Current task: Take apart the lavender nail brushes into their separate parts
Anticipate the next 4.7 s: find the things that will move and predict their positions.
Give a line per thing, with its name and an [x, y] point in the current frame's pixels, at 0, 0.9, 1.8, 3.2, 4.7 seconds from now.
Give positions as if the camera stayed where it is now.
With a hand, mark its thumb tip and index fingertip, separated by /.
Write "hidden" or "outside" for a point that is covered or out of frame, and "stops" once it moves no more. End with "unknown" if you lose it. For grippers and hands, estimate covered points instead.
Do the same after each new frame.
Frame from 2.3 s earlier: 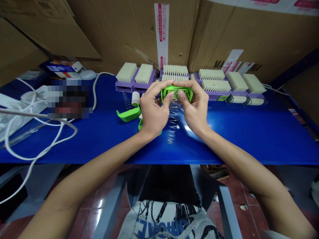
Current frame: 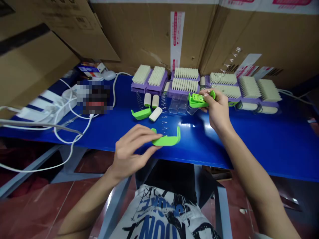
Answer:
green plastic holder with spring: [200, 100] [196, 99] [182, 101] [180, 100] [178, 94]
green plastic holder with spring: [166, 140] [178, 132] stops
left hand: [160, 142]/[162, 137] [168, 139]/[171, 137] [184, 107]/[182, 101] [180, 104]/[183, 86] [177, 101]/[180, 88]
right hand: [200, 91]/[201, 95] [201, 92]/[197, 92] [180, 106]/[183, 100] [180, 100]/[182, 96] [187, 97]/[186, 79]

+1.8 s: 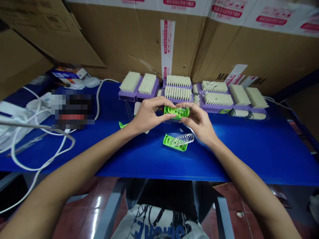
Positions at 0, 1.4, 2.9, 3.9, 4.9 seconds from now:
green plastic holder with spring: [177, 112] [176, 112] [173, 104] [177, 107] [177, 107]
left hand: [179, 118]/[177, 111] [175, 116]/[178, 96] [171, 111]/[174, 98] [171, 104]/[174, 101] [176, 108]/[175, 102]
right hand: [176, 118]/[178, 110] [176, 112]/[178, 108] [183, 108]/[181, 89] [179, 101]/[178, 97] [172, 111]/[174, 101]

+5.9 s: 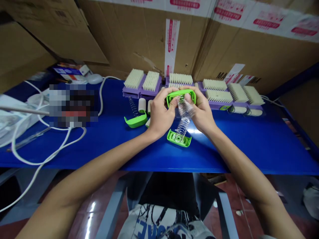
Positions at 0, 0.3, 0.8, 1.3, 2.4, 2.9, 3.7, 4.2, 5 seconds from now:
green plastic holder with spring: [181, 98] [156, 87] [148, 87] [155, 82] [160, 112] stops
green plastic holder with spring: [179, 139] [179, 139] [176, 140] [171, 84] [178, 81] [178, 81] [176, 80] [169, 121] [159, 136]
green plastic holder with spring: [136, 121] [136, 121] [136, 121] [136, 121] [156, 68] [161, 79] [160, 87] [133, 124] hidden
left hand: [180, 96]/[180, 93] [154, 85]/[157, 83] [149, 88]/[144, 82] [157, 79]/[154, 73] [151, 76]/[159, 66] [162, 84]/[166, 73] [159, 90]/[163, 81] [131, 124]/[130, 119] [162, 119]/[163, 114]
right hand: [182, 96]/[176, 90] [198, 102]/[194, 95] [178, 146]/[168, 114] [174, 81]/[166, 75] [212, 105]/[216, 89] [211, 104]/[209, 92] [179, 87]/[175, 77] [185, 128]/[173, 125] [188, 95]/[183, 81]

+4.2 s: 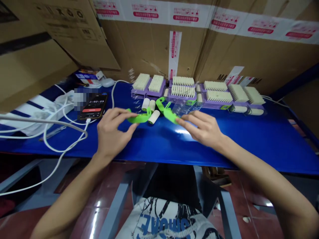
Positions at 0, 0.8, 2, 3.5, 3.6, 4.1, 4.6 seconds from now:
green plastic holder with spring: [170, 116] [162, 130] stops
green plastic holder with spring: [140, 118] hidden [139, 127] stops
lavender nail brush: [183, 94] [183, 92] [220, 82] [254, 78] [238, 82] [206, 96] [202, 116]
clear plastic cover: hidden hidden hidden [166, 90] [177, 97] [185, 125] [185, 125]
white roller with green ends: hidden hidden [202, 76] [253, 47] [232, 60] [194, 87] [185, 106]
green plastic holder with spring: [190, 103] [190, 102] [234, 94] hidden hidden hidden hidden
left hand: [137, 119]/[137, 115] [164, 115]/[166, 111] [161, 91]/[158, 76] [174, 97]/[165, 71] [183, 107]/[180, 82] [187, 122]/[189, 97] [192, 115]/[193, 100]
right hand: [185, 123]/[174, 120] [190, 96]/[185, 83] [238, 74]/[241, 73] [225, 99]/[251, 66] [216, 101]/[244, 70] [194, 113]/[208, 84] [188, 128]/[193, 100]

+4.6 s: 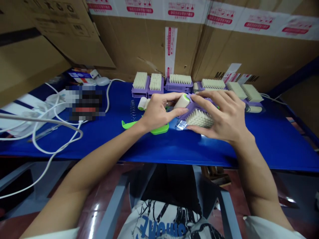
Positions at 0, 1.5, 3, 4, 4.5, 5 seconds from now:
lavender nail brush: [199, 113] [201, 117] [200, 115] [224, 107] [219, 100] [192, 89]
white roller with green ends: [181, 103] [183, 114] [185, 104] [143, 101] [140, 101] [135, 102]
green plastic holder with spring: hidden hidden [195, 111] [225, 92] [196, 107] [166, 102]
left hand: [189, 112]/[189, 97] [193, 120]/[199, 111] [193, 111]/[191, 98] [144, 100]/[135, 101] [176, 99]/[174, 84] [186, 115]/[179, 76]
right hand: [185, 126]/[190, 97] [186, 114]/[194, 111] [185, 119]/[193, 104] [242, 75]/[231, 90] [256, 79]/[241, 93] [203, 101]/[218, 64]

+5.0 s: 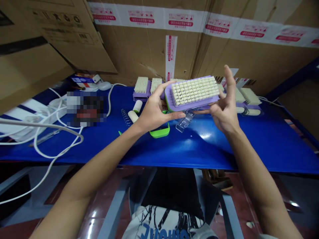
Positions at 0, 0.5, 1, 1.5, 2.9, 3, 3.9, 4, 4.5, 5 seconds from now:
lavender nail brush: [193, 94] [193, 96] [193, 98] [196, 96] [210, 87] [213, 85] [206, 79] [206, 78] [209, 83] [201, 86]
green plastic holder with spring: [167, 106] [173, 108] [173, 109] [173, 104] [156, 93] [154, 93] [147, 85] [153, 83] [155, 82] [157, 80]
left hand: [187, 119]/[180, 82] [183, 116]/[177, 82] [179, 112]/[176, 97] [178, 112]/[175, 92] [166, 102]/[166, 94] [161, 101]/[163, 92] [156, 91]/[155, 90] [161, 94]/[161, 93] [181, 100]/[173, 93] [166, 86]/[153, 82]
right hand: [203, 105]/[217, 70] [192, 111]/[205, 88] [195, 106]/[206, 91] [196, 101]/[208, 89] [214, 97]/[221, 89] [216, 97]/[223, 88] unknown

